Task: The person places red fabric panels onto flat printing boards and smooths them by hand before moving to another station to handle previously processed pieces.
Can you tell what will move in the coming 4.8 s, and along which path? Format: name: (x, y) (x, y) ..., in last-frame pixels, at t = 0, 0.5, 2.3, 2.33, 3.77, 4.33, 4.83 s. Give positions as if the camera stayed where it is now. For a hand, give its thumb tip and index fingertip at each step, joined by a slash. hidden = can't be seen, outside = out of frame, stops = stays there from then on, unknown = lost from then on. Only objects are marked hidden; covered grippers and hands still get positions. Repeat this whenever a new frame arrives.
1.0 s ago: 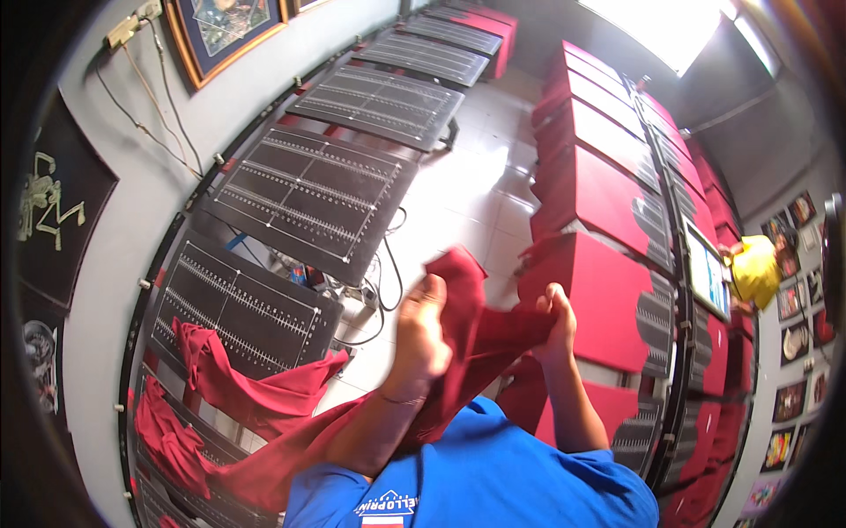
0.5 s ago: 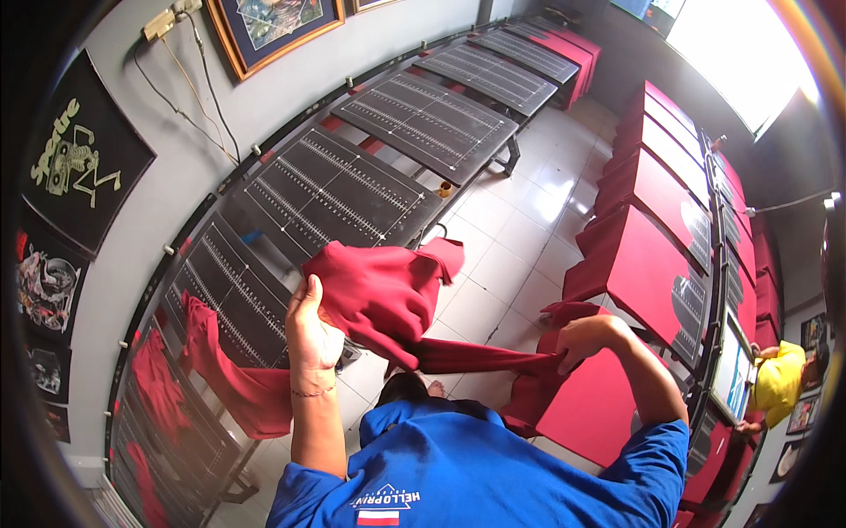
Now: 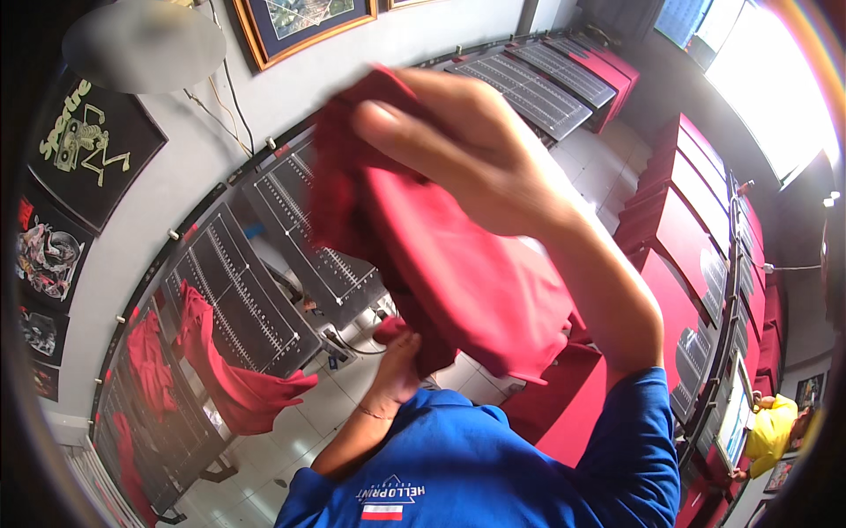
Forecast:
red fabric panel: (443, 251) (352, 249) stops
red fabric panel: hidden hidden (628, 136) (628, 129) (582, 78) stops
red fabric panel: hidden hidden hidden hidden (557, 176) (559, 107) (559, 107)
bunch of red fabric panels: (403, 337) (450, 280) (570, 94) (573, 95) (603, 260) (610, 170) (592, 159)
left hand: (416, 331)/(430, 317) (456, 273)/(467, 274) (535, 72)/(534, 72) (536, 73)/(535, 72) (620, 292)/(605, 289) (606, 157)/(593, 145) (606, 165)/(577, 154)
right hand: (359, 123)/(369, 137) (463, 237)/(467, 233) (668, 115)/(666, 118) (667, 104)/(664, 106) (580, 82)/(577, 85) (610, 154)/(596, 143) (597, 152)/(591, 148)

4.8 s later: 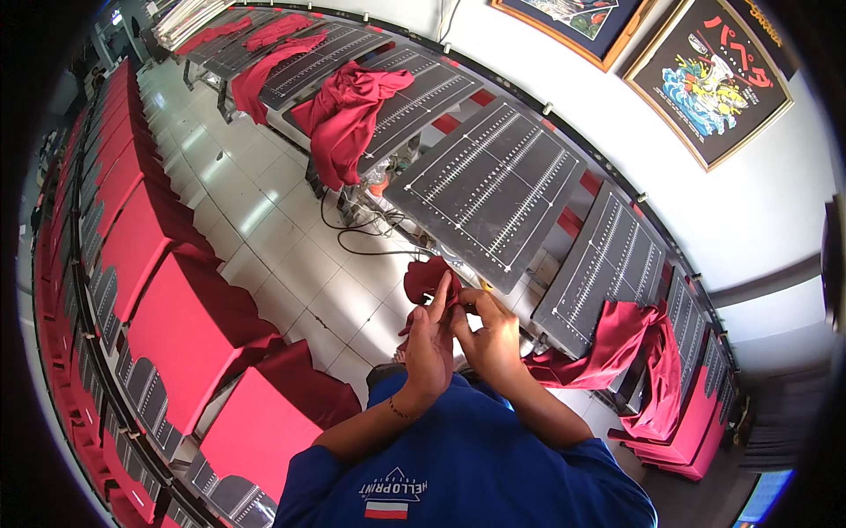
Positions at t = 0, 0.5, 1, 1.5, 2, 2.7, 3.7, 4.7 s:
red fabric panel: hidden hidden (405, 235) (541, 66) hidden hidden hidden hidden
bunch of red fabric panels: (431, 293) (460, 277) (472, 289) (464, 269) (497, 234) (158, 168) (154, 74) (157, 44)
left hand: (411, 305)/(445, 277) (469, 290)/(461, 263) (349, 191)/(361, 201) unknown
right hand: (455, 310)/(461, 299) (475, 284)/(473, 278) (510, 282)/(505, 288) (484, 337)/(480, 338) (384, 329)/(387, 336) (133, 138)/(135, 141) (145, 53)/(146, 56) (149, 25)/(150, 29)

